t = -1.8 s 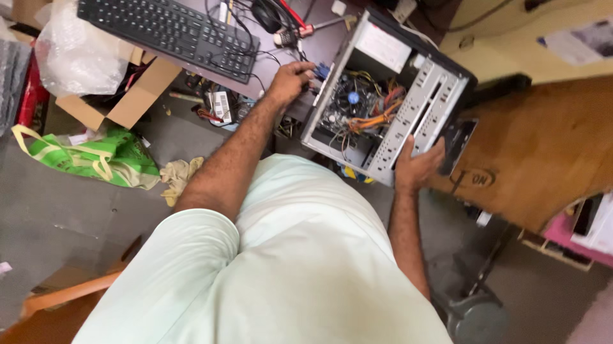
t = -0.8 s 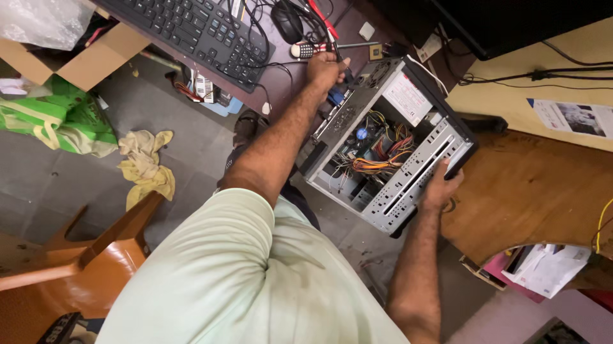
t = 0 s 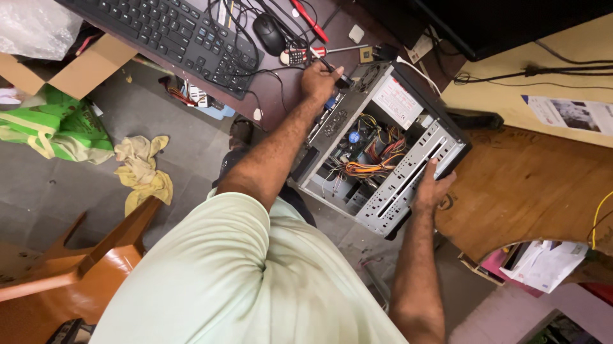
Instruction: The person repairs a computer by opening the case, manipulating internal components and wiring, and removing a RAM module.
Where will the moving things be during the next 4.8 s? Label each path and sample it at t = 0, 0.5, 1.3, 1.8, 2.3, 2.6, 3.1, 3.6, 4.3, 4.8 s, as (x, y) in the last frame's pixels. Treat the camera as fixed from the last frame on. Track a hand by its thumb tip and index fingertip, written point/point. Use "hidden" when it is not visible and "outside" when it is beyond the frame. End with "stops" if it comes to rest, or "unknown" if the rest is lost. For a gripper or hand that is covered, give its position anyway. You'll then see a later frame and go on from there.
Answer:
black power cable: (335, 75) (342, 72) (365, 85) stops
left hand: (343, 69)/(336, 70) (353, 74)/(345, 73) (364, 111)/(352, 92) (367, 103)/(351, 87) (365, 104)/(349, 90) (363, 99)/(348, 88) (356, 86)/(341, 73) (370, 84)/(358, 73) (354, 95)/(340, 87) (366, 103)/(349, 90)
right hand: (434, 160)/(448, 163) (434, 165)/(453, 164) (444, 170)/(444, 168) (429, 191)/(417, 192) (431, 192)/(421, 192) (425, 187)/(416, 202) (392, 235)/(406, 226) (399, 228)/(421, 221) (414, 186)/(417, 191) (427, 183)/(416, 182)

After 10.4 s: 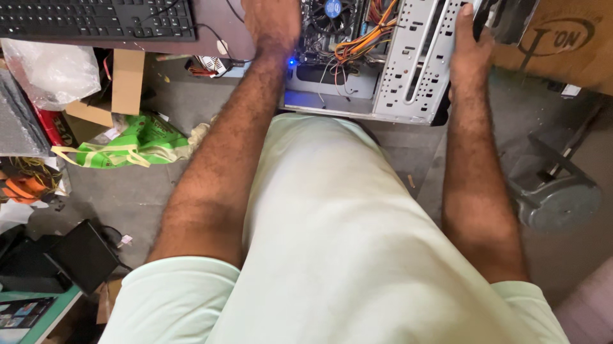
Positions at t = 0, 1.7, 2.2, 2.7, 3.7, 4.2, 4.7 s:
right hand: (468, 11)/(469, 18) (466, 12)/(489, 31) (467, 12)/(478, 24) (465, 8)/(471, 13) outside outside outside

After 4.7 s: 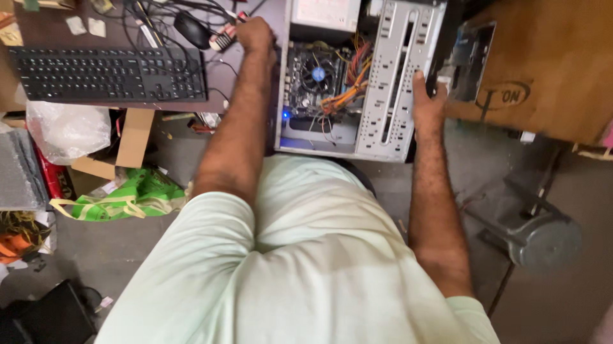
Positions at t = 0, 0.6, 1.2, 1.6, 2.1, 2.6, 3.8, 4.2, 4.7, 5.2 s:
black power cable: (241, 20) hidden hidden hidden hidden hidden (240, 44) stops
left hand: (257, 15)/(254, 12) (287, 53)/(273, 60) (291, 60)/(272, 66) (288, 57)/(272, 66) (286, 59)/(271, 67) (284, 57)/(270, 66) (262, 56)/(267, 65) (261, 60)/(264, 70) stops
right hand: (419, 76)/(429, 81) (404, 93)/(410, 92) (344, 135)/(347, 130) (344, 129)/(345, 124) (337, 120)/(336, 124) (338, 112)/(332, 117) (297, 107)/(299, 97) (288, 80)/(285, 69) (315, 80)/(314, 77) (345, 66)/(349, 65)

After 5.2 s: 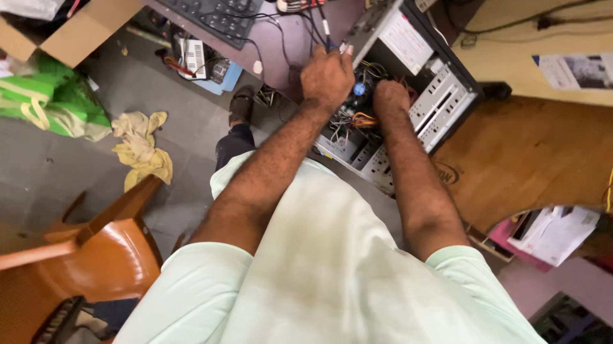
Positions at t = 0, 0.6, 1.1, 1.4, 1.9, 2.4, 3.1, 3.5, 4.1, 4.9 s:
red and white screwdriver: (305, 3) (305, 3) (305, 3) (310, 1) outside outside (432, 184) (433, 192) (441, 163) (432, 187)
black power cable: (320, 13) (320, 13) (320, 13) (320, 13) (320, 13) (320, 13) (320, 13) (322, 20) (332, 27) hidden
left hand: (349, 52)/(337, 59) (344, 56)/(333, 67) (344, 51)/(332, 58) (332, 54)/(330, 54) (339, 49)/(331, 54) (342, 48)/(331, 42) (331, 51)/(332, 47) (344, 27)/(337, 16) (352, 28)/(341, 20) (339, 40)/(321, 27)
right hand: (382, 93)/(383, 94) (379, 91)/(379, 92) (349, 5)/(347, 10) outside outside outside (426, 176)/(445, 170) (431, 180)/(438, 180) (429, 154)/(437, 156) (421, 181)/(437, 179)

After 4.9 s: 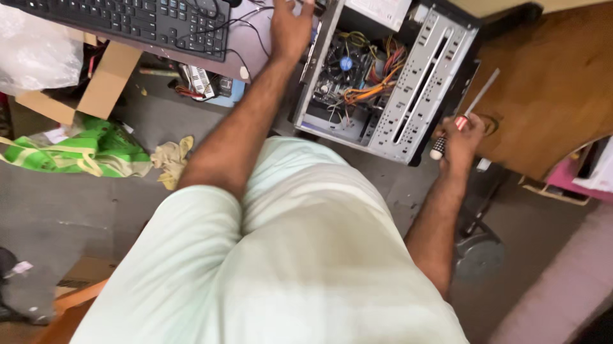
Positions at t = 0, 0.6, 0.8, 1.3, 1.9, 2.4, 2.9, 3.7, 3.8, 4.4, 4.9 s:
red and white screwdriver: (460, 123) (401, 185) (424, 199) (416, 185) (394, 151) (388, 142) (386, 141) (384, 141) (385, 141) (517, 181) (434, 120)
right hand: (445, 120)/(464, 113) (400, 206)/(413, 190) (418, 220)/(432, 208) (413, 206)/(430, 198) (390, 167)/(404, 159) (384, 157)/(395, 148) (382, 155)/(392, 146) (381, 155)/(391, 146) (382, 155)/(392, 146) (516, 205)/(522, 197) (417, 135)/(435, 132)

